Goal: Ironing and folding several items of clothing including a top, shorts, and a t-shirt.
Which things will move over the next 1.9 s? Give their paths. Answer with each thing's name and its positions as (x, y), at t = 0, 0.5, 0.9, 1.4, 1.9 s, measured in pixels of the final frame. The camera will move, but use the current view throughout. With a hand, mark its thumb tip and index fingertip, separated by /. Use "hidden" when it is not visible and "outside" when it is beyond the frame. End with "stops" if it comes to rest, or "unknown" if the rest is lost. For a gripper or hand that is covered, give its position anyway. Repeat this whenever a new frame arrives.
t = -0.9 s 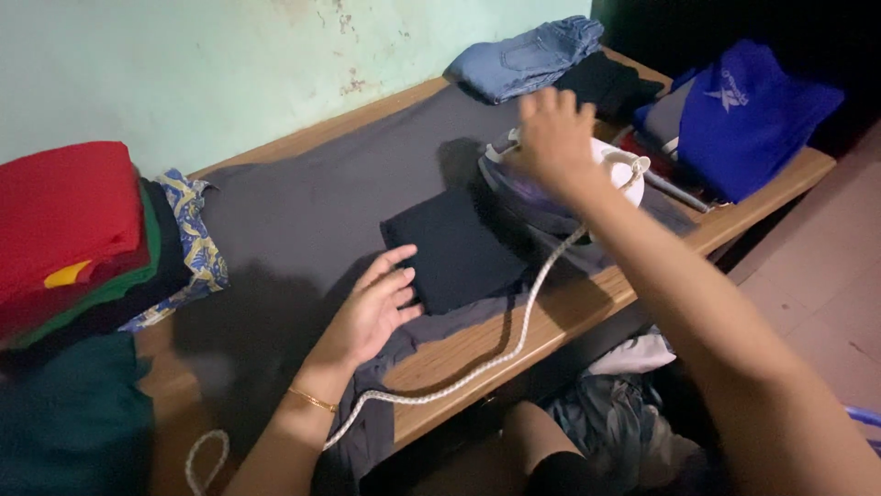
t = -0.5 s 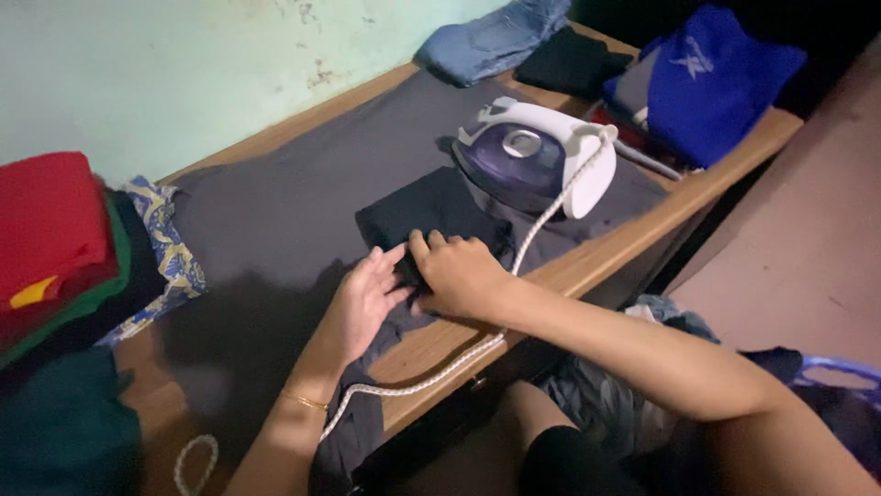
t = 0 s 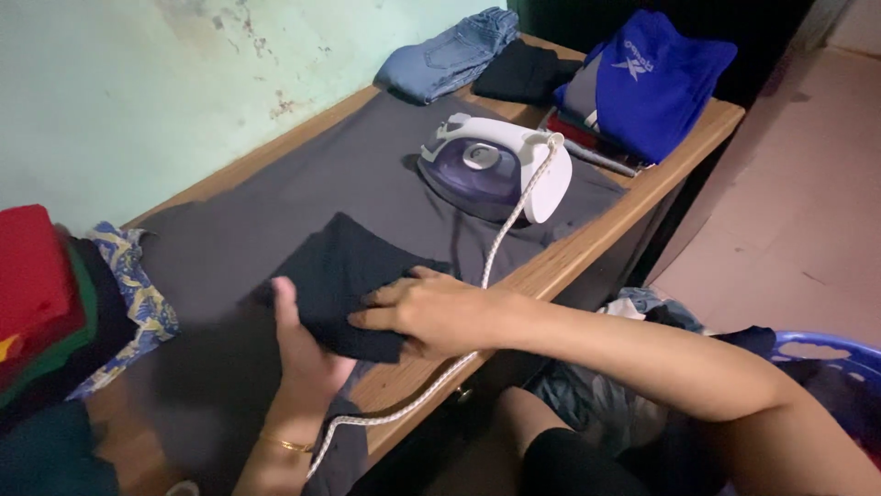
folded black garment: (351, 287) (334, 248) (430, 64) (516, 58) (516, 58)
left hand: (276, 280)/(337, 257) (236, 295)/(315, 234) (387, 304)/(358, 258) (398, 303)/(366, 250) (396, 313)/(365, 251)
right hand: (406, 342)/(353, 309) (343, 294)/(349, 229) (451, 31)/(449, 50) (503, 107)/(508, 71) (550, 66)/(544, 50)

